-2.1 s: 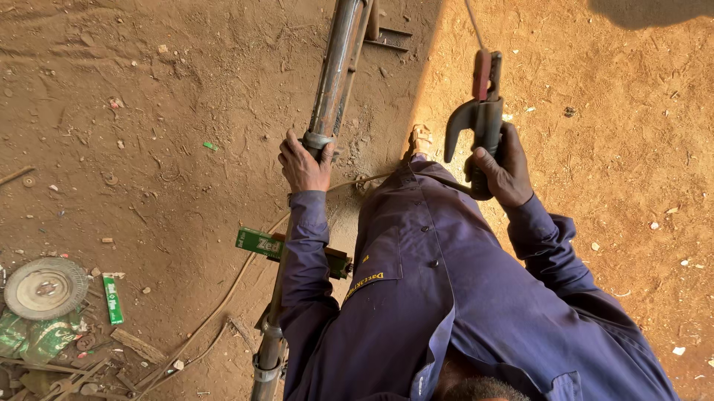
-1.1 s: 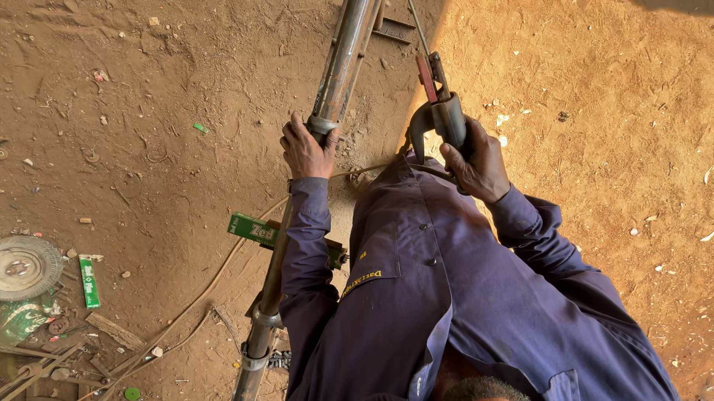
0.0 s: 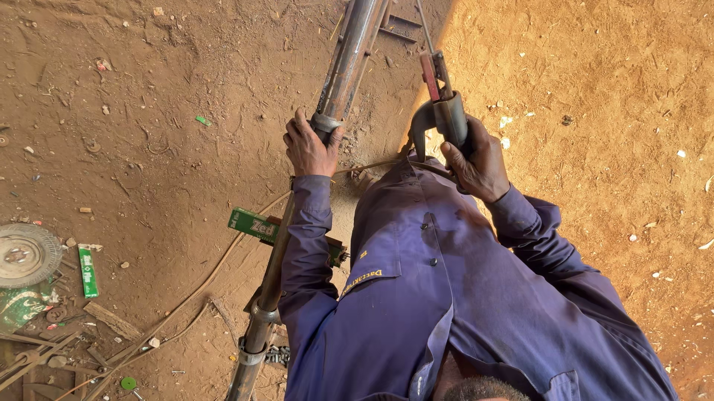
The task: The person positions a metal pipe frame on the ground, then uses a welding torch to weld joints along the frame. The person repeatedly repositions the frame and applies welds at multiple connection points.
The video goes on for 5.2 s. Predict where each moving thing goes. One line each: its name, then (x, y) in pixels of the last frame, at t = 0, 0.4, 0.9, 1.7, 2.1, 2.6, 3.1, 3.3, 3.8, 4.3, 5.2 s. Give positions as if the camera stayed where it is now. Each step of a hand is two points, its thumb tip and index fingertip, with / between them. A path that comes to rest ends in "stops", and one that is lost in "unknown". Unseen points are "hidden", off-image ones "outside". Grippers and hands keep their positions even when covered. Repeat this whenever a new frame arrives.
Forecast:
right hand: (443, 143)/(456, 115) (444, 141)/(457, 113) (441, 140)/(454, 112) (439, 141)/(449, 114) (438, 140)/(449, 112) (439, 141)/(448, 116) (439, 140)/(447, 116) (437, 140)/(444, 115) (437, 138)/(444, 114) (435, 140)/(443, 116) (433, 134)/(436, 115)

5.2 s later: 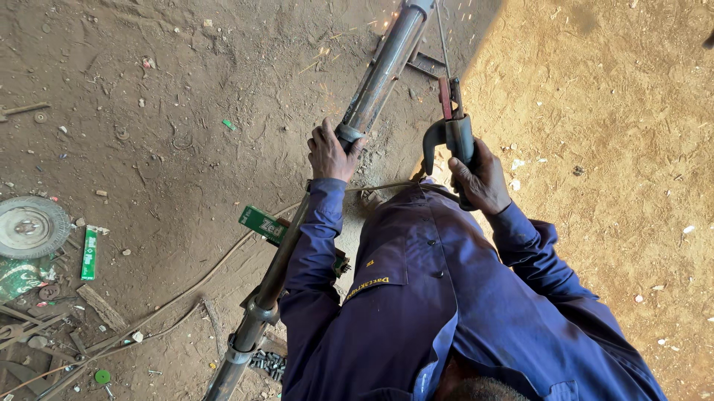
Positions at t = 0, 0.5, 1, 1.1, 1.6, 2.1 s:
welding electrode holder with red jaw: (457, 136) (457, 136) (455, 134) (455, 133) (462, 129) (559, 104)
black welding cable: (385, 187) (384, 188) (383, 187) (383, 186) (384, 187) (429, 171)
left hand: (367, 139)/(324, 118) (367, 140)/(326, 118) (367, 138)/(326, 117) (366, 138)/(325, 116) (362, 138)/(321, 115) (348, 140)/(306, 118)
right hand: (450, 159)/(454, 142) (450, 159)/(454, 144) (449, 157)/(454, 141) (448, 156)/(452, 141) (455, 153)/(463, 132) (542, 134)/(550, 123)

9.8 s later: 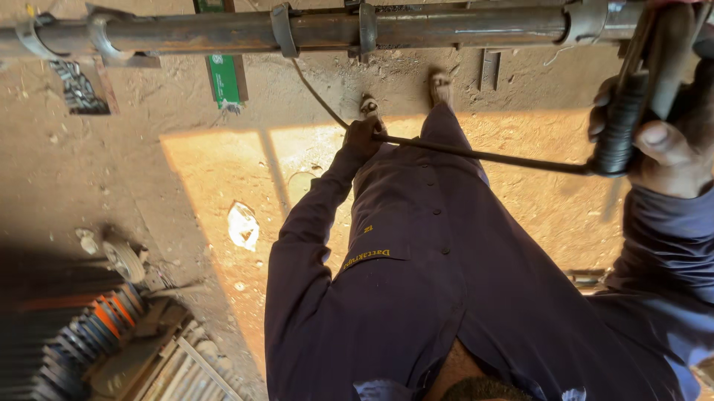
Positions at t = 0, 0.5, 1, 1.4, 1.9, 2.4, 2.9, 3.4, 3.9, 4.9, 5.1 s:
welding electrode holder with red jaw: (645, 78) outside outside outside outside outside outside (659, 15) (539, 152) (514, 164) (514, 165)
black welding cable: (385, 138) (437, 142) (447, 147) (450, 144) (448, 145) (446, 146) (447, 146) (428, 156) (390, 193) (385, 212) (384, 212)
left hand: (385, 134)/(378, 128) (429, 135)/(419, 126) (432, 151)/(426, 136) (434, 148)/(426, 136) (433, 148)/(425, 135) (431, 147)/(422, 133) (431, 148)/(423, 136) (405, 153)/(398, 142) (374, 181)/(370, 171) (369, 197)/(364, 187) (368, 197)/(364, 187)
right hand: (629, 130)/(650, 50) (655, 16)/outside outside outside outside outside outside (617, 85)/outside (508, 196)/(563, 135) (486, 202)/(536, 148) (485, 203)/(535, 150)

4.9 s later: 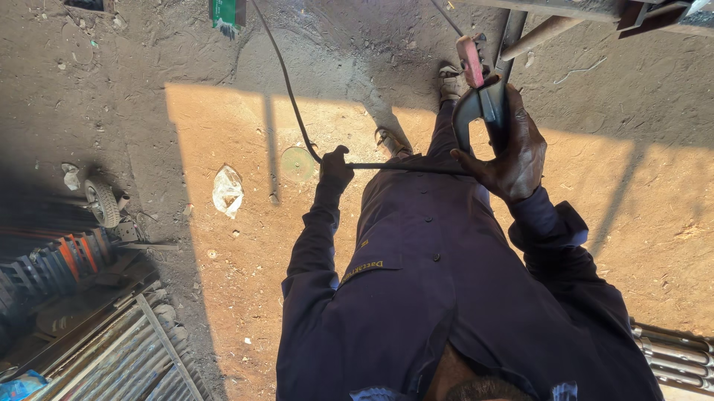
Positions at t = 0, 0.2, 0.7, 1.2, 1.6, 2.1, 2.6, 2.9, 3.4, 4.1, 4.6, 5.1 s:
welding electrode holder with red jaw: (486, 105) (486, 106) (482, 109) (480, 109) (480, 108) (479, 112) (480, 115) (481, 113) (491, 104) (500, 95) (473, 56) outside
black welding cable: (357, 166) (357, 166) (356, 169) (355, 168) (355, 168) (352, 173) (353, 175) (354, 174) (352, 171) (361, 155) (374, 65) (338, 35)
left hand: (350, 163)/(347, 151) (349, 163)/(346, 151) (347, 165)/(347, 153) (347, 165)/(346, 152) (346, 165)/(346, 153) (345, 169)/(344, 157) (344, 171)/(344, 159) (346, 171)/(346, 159) (344, 167)/(344, 156) (366, 145)/(363, 134) (312, 8)/outside outside
right hand: (454, 151)/(509, 83) (453, 152)/(508, 85) (451, 155)/(502, 89) (449, 153)/(501, 90) (449, 152)/(499, 88) (446, 157)/(498, 92) (447, 158)/(500, 94) (449, 158)/(501, 94) (455, 150)/(515, 90) (472, 143)/(525, 79) (446, 103)/(496, 33) (431, 43)/outside

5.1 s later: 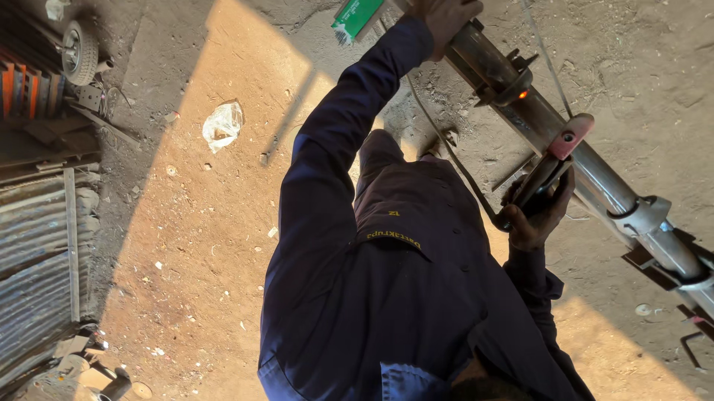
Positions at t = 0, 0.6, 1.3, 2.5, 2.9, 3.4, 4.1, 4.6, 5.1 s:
welding electrode holder with red jaw: (547, 173) (484, 121) (452, 125) (482, 159) (504, 179) (511, 190) (535, 181) (572, 193) (488, 208)
black welding cable: (441, 136) (378, 81) (355, 60) (417, 90) (441, 111) (442, 122) (464, 140) (438, 173) (387, 184)
small metal sleeve piece: hidden hidden hidden outside (471, 35) (469, 31) (468, 26) hidden hidden
left hand: (442, 45)/(481, 4) outside outside outside (461, 33)/(481, 21) (464, 26)/(490, 7) (452, 60)/(457, 50) (433, 167)/(442, 159) (396, 176)/(390, 167)
right hand: (507, 205)/(568, 161) (444, 143)/(509, 119) (409, 137)/(477, 127) (435, 166)/(501, 166) (460, 191)/(527, 187) (467, 198)/(529, 198) (495, 202)/(556, 178) (527, 240)/(593, 178) (457, 238)/(509, 205)

